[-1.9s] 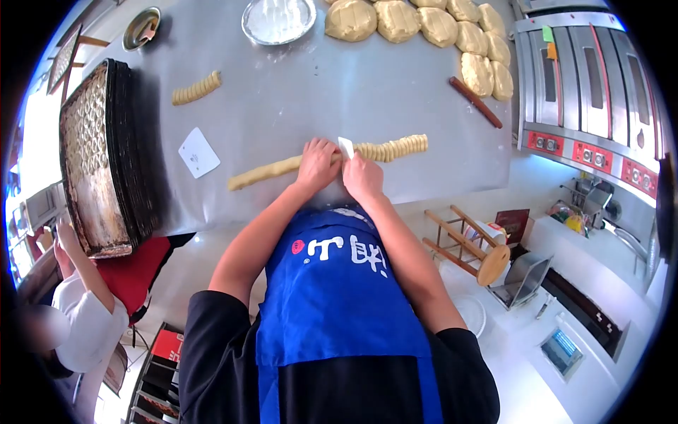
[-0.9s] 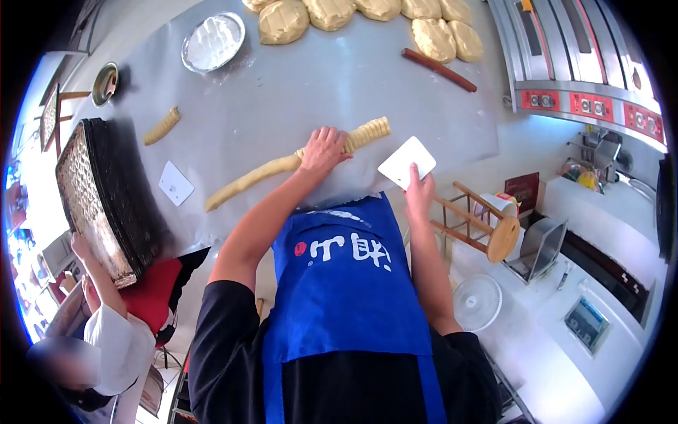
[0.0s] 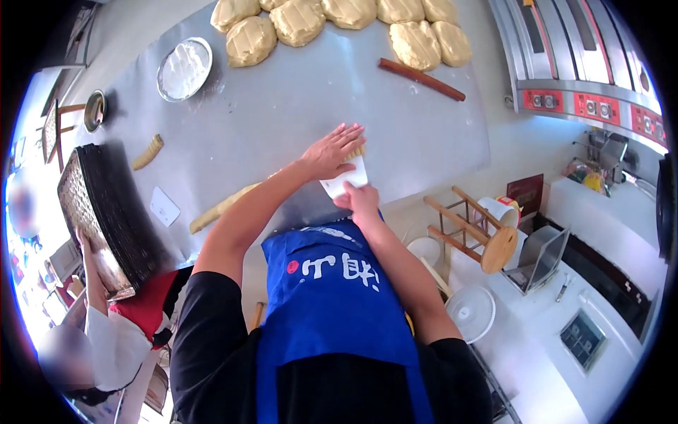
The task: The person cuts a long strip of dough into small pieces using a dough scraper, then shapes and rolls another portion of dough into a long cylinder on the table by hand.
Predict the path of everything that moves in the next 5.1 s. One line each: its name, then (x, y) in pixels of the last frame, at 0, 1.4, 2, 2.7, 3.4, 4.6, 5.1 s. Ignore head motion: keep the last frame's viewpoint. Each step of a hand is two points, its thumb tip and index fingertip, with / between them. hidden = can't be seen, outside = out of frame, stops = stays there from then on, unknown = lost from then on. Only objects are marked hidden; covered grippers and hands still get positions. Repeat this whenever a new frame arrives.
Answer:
white plastic dough scraper: (345, 178) (301, 169) (303, 171) (362, 177) (380, 176) (313, 170) (362, 180)
short row of dough slices: (355, 153) (163, 205) (158, 170) (154, 175) stops
left hand: (354, 169)/(365, 138) (147, 209)/(152, 197) (142, 177)/(144, 190) (276, 202)/(264, 173) (331, 169)/(330, 149) (248, 196)/(244, 188) (273, 200)/(263, 179)
right hand: (345, 181)/(343, 185) (312, 171)/(312, 168) (317, 175)/(316, 171) (376, 175)/(378, 173) (388, 176)/(390, 188) (316, 180)/(320, 178) (374, 180)/(372, 176)

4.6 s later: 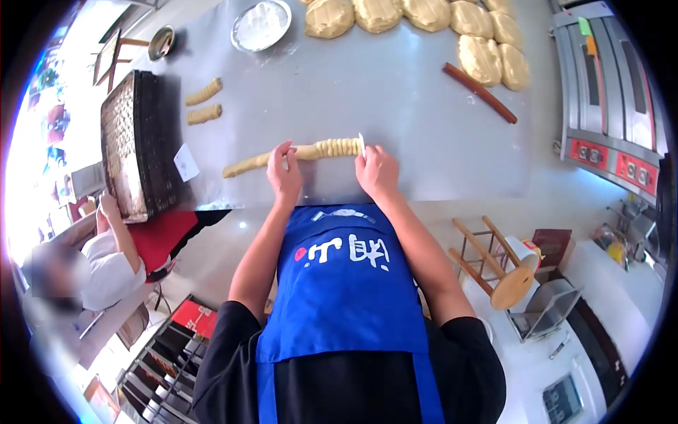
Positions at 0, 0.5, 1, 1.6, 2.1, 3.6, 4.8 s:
white plastic dough scraper: (361, 145) (404, 169) (334, 158) (308, 151) (315, 149) (294, 148) (287, 149)
long dough strip: (300, 153) (284, 154) (269, 158) (286, 152) (283, 152) stops
left hand: (292, 152)/(291, 144) (314, 165)/(310, 143) (311, 157)/(308, 144) (308, 152)/(307, 145) (305, 152)/(303, 146) (293, 154)/(292, 148) (285, 157)/(283, 150)
right hand: (361, 155)/(366, 155) (417, 171)/(415, 168) (337, 161)/(342, 156) (308, 167)/(311, 170) (316, 154)/(321, 159) (294, 161)/(299, 165) (286, 159)/(293, 163)

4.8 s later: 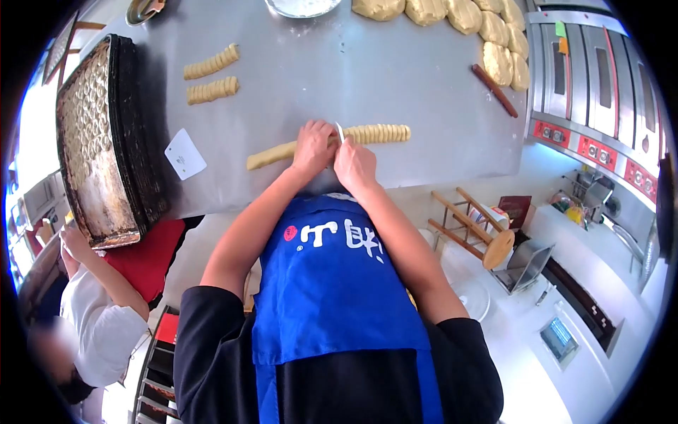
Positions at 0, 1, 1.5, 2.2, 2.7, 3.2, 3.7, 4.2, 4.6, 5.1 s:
white plastic dough scraper: (340, 134) (331, 138) (326, 138) (320, 137) (315, 138) (311, 139) (306, 140) (297, 142) (287, 142) (280, 139)
long dough strip: (328, 139) (324, 140) (321, 141) (328, 140) (326, 141) (324, 142) (321, 142) (316, 145) stops
left hand: (335, 143)/(333, 135) (324, 144)/(322, 134) (320, 146)/(317, 137) (313, 148)/(311, 138) (305, 148)/(302, 140) (300, 151)/(295, 140) (294, 151)/(290, 142) (288, 151)/(284, 143) (284, 154)/(281, 146) (276, 157)/(271, 149)
right hand: (340, 145)/(345, 150) (332, 151)/(338, 154) (327, 153)/(333, 154) (323, 150)/(329, 154) (317, 151)/(323, 154) (315, 147)/(322, 151) (307, 149)/(316, 154) (300, 154)/(307, 157) (290, 153)/(298, 156) (282, 152)/(290, 153)

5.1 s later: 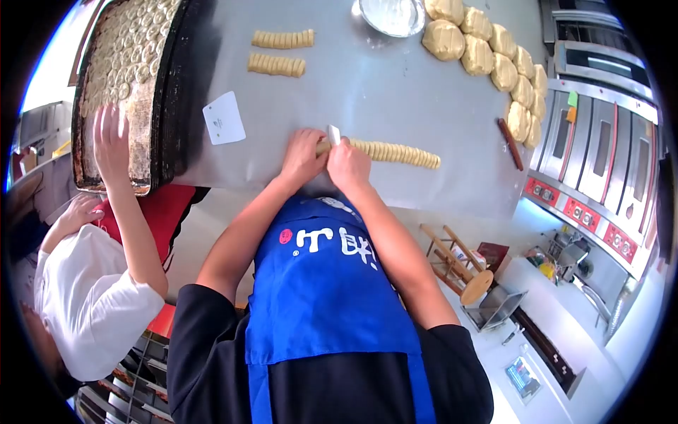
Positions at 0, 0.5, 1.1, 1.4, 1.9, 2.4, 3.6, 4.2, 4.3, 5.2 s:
white plastic dough scraper: (335, 135) (327, 138) (322, 140) (311, 144) (306, 145) (300, 148) (292, 153) (287, 156) (284, 155) (419, 188)
long dough strip: (366, 148) (364, 148) (362, 149) (360, 149) (355, 148) (351, 147) (350, 150) (356, 150) (356, 149) (371, 149)
left hand: (326, 150)/(324, 141) (319, 151)/(316, 142) (308, 151)/(305, 142) (308, 156)/(305, 145) (300, 158)/(299, 148) (295, 159)/(292, 148) (286, 162)/(282, 153) (284, 163)/(281, 155) (282, 164)/(280, 157) (389, 152)/(389, 135)
right hand: (334, 148)/(339, 151) (329, 151)/(332, 156) (324, 150)/(328, 156) (311, 156)/(317, 162) (307, 157)/(313, 164) (301, 158)/(307, 165) (293, 162)/(301, 169) (291, 165)/(298, 172) (288, 168)/(294, 174) (421, 195)/(416, 197)

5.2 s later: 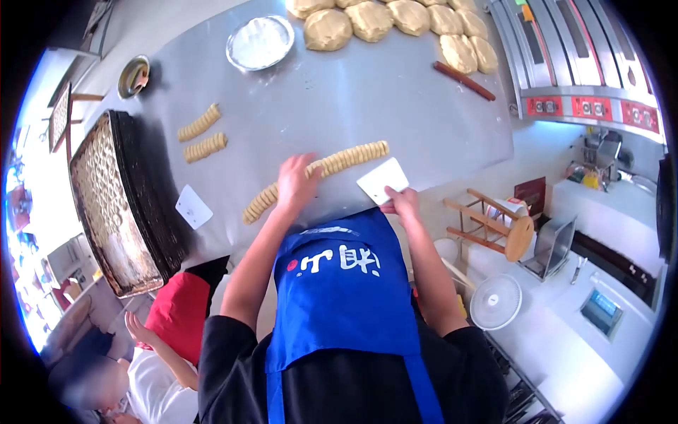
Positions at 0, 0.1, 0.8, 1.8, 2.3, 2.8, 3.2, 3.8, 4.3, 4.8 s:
white plastic dough scraper: (382, 180) (376, 175) (378, 147) (393, 165) (345, 196) (324, 126) (361, 127) (372, 142) (384, 142) (363, 163)
short row of dough slices: hidden hidden (376, 128) (205, 148) stops
short row of dough slices: hidden hidden hidden hidden (320, 168) (303, 128) (272, 129) (221, 153) (241, 167) (208, 174)
left hand: (319, 169)/(311, 154) (346, 163)/(343, 142) (384, 132)/(382, 116) (209, 102)/(188, 113) (332, 173)/(336, 145) (303, 110)/(309, 102) (250, 117)/(272, 102) (200, 145)/(213, 119) (219, 165)/(229, 155) (248, 181)/(239, 178)
right hand: (386, 187)/(385, 190) (380, 181)/(379, 185) (376, 143)/(378, 151) (400, 167)/(397, 166) (347, 203)/(347, 203) (318, 131)/(325, 145) (365, 134)/(359, 137) (380, 148)/(374, 152) (393, 148)/(386, 150) (370, 165)/(366, 167)

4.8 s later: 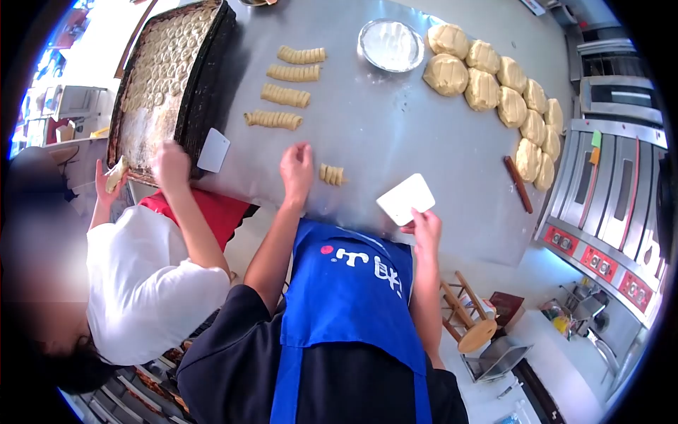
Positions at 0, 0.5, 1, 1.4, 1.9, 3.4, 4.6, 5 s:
white plastic dough scraper: (406, 199) (337, 171) (381, 166) (397, 206) (427, 150) stops
long dough strip: (333, 175) (326, 161) (267, 100) (247, 87) stops
round lump of dough: (543, 171) (543, 171) (543, 171) (543, 171) (543, 171) (543, 171) (550, 178) (547, 189)
left hand: (308, 151)/(300, 143) (331, 161)/(323, 151) (259, 99)/(263, 94) (299, 119)/(291, 99) (402, 192)/(399, 173) (427, 216)/(420, 203) (436, 212)/(424, 203) (439, 213)/(426, 201)
right hand: (416, 206)/(411, 206) (330, 183)/(336, 186) (381, 178)/(379, 179) (416, 217)/(415, 216) (469, 207)/(474, 204) (524, 188)/(536, 183) (558, 172)/(552, 167) (553, 191)/(553, 187)

